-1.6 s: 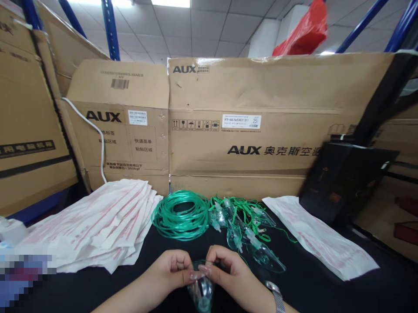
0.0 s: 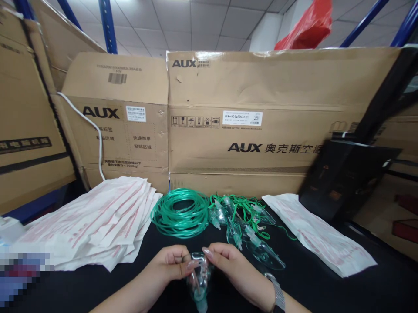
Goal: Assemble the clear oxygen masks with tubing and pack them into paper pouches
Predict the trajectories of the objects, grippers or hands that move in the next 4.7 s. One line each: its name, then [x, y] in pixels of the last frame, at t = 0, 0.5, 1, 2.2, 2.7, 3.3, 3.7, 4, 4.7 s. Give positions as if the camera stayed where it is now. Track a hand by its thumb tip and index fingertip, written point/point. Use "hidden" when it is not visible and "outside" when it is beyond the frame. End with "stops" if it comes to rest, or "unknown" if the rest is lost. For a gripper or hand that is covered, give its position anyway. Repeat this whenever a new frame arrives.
clear oxygen mask with green connector: [199, 280] [198, 282] [199, 288] [203, 286] [203, 289] [205, 279] [201, 289] [201, 293] [200, 287]
right hand: [205, 249]/[210, 267] [205, 251]/[211, 270] [201, 266]/[208, 274] [202, 264]/[213, 271] [203, 275]/[207, 274] [205, 264]/[213, 268] [203, 280]/[212, 276] [205, 284]/[211, 283] [203, 270]/[206, 272]

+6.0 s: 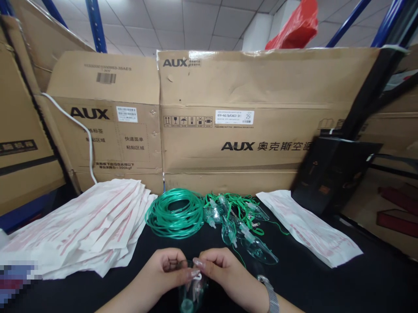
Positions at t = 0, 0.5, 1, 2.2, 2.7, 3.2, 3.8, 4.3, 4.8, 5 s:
clear oxygen mask with green connector: [192, 290] [188, 276] [190, 279] [195, 276] [198, 275] [196, 285] [196, 286] [202, 273] [201, 276] [199, 284]
left hand: [197, 271]/[185, 274] [192, 259]/[183, 264] [194, 262]/[180, 266] [186, 246]/[188, 258] [181, 244]/[187, 252] [196, 269]/[190, 283] [197, 269]/[192, 285] [194, 276]/[192, 255] [197, 280]/[190, 259] [197, 271]/[190, 274]
right hand: [196, 261]/[200, 282] [201, 246]/[195, 265] [199, 248]/[199, 268] [199, 260]/[198, 262] [205, 255]/[206, 258] [197, 266]/[198, 269] [198, 252]/[200, 270] [206, 242]/[206, 259] [204, 251]/[206, 259] [199, 260]/[203, 265]

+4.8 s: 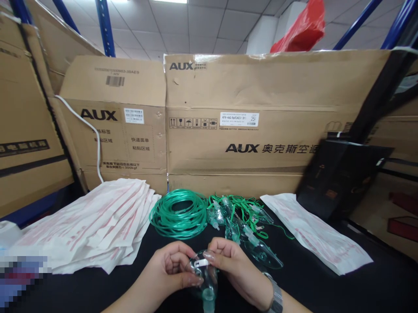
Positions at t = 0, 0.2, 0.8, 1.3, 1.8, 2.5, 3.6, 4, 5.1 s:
clear oxygen mask with green connector: [205, 277] [204, 285] [196, 279] [195, 281] [198, 279] [194, 287] [190, 279] [196, 277] [195, 287]
left hand: [201, 281]/[194, 260] [201, 272]/[194, 275] [198, 264]/[185, 272] [198, 263]/[183, 271] [192, 245]/[191, 267] [199, 265]/[190, 274] [192, 246]/[189, 268] [193, 248]/[196, 264] [197, 255]/[191, 277]
right hand: [208, 253]/[210, 260] [203, 261]/[207, 267] [206, 247]/[199, 266] [204, 253]/[200, 267] [205, 247]/[200, 264] [201, 255]/[199, 269] [207, 239]/[202, 246] [208, 238]/[204, 244] [200, 269]/[207, 273]

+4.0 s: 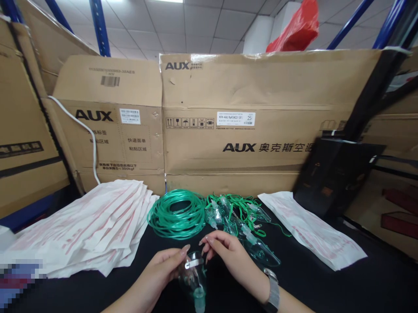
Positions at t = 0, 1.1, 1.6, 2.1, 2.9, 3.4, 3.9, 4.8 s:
clear oxygen mask with green connector: [194, 276] [193, 287] [190, 280] [188, 280] [187, 284] [187, 276] [190, 287] [189, 280]
left hand: [191, 248]/[194, 264] [194, 255]/[189, 277] [192, 253]/[189, 269] [193, 253]/[189, 269] [193, 258]/[191, 269] [188, 247]/[189, 259] [197, 262]/[191, 267] [195, 257]/[185, 265]
right hand: [206, 237]/[202, 244] [198, 269]/[205, 273] [199, 263]/[206, 270] [197, 264]/[204, 273] [196, 272]/[200, 282] [195, 273]/[196, 270] [197, 276]/[198, 274] [214, 230]/[208, 227]

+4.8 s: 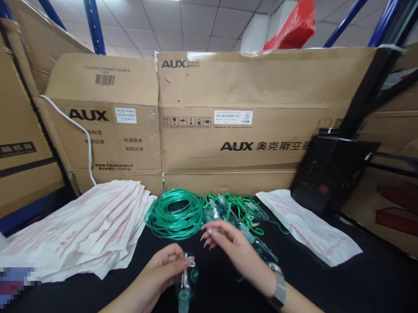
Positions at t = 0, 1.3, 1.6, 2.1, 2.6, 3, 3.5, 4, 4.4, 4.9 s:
clear oxygen mask with green connector: [186, 280] [181, 276] [180, 275] [179, 274] [178, 273] [178, 276] [177, 271] [180, 271] [191, 261] [199, 266]
green elastic strap: hidden [243, 234] [250, 217] [228, 269] [214, 276] [226, 269] [229, 268] [226, 262] [226, 271] [227, 276]
left hand: [192, 257]/[183, 265] [187, 245]/[177, 261] [186, 245]/[174, 261] [186, 243]/[174, 258] [185, 243]/[175, 257] [185, 244]/[176, 259] [183, 242]/[175, 254] [184, 241]/[177, 254] [185, 248]/[180, 252] [190, 262]/[184, 259]
right hand: [212, 229]/[205, 227] [256, 194]/[254, 195] [253, 206]/[253, 205] [209, 248]/[226, 268] [208, 271]/[208, 277] [230, 232]/[223, 225] [234, 226]/[235, 228] [220, 220]/[217, 221] [211, 237]/[207, 236] [209, 240]/[203, 241]

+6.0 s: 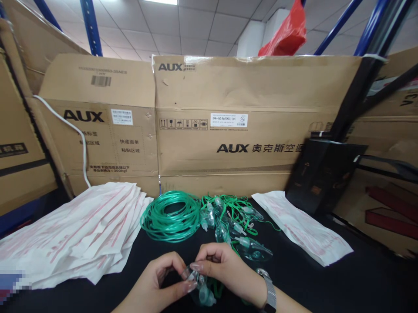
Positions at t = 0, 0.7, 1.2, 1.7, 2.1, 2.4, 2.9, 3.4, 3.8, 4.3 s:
clear oxygen mask with green connector: [201, 287] [201, 285] [188, 261] [185, 248] [184, 252] [177, 271] [182, 261] [184, 257] [185, 268] [188, 268]
green elastic strap: [219, 287] [221, 289] [224, 271] [221, 271] [219, 282] [222, 282] [226, 270] [221, 263] [233, 257] [232, 259]
left hand: [193, 283]/[184, 281] [193, 276]/[189, 277] [176, 244]/[184, 246] [172, 243]/[180, 238] [173, 240]/[184, 243] [179, 248]/[183, 253] [179, 251]/[181, 250] [181, 251]/[181, 256] [180, 247]/[185, 253] [183, 255]/[189, 256]
right hand: [194, 266]/[196, 272] [195, 256]/[193, 262] [207, 233]/[203, 225] [205, 239]/[204, 239] [196, 265]/[194, 261] [201, 266]/[199, 263] [201, 246]/[200, 248] [197, 253]/[194, 253] [196, 258]/[195, 262] [195, 264]/[188, 267]

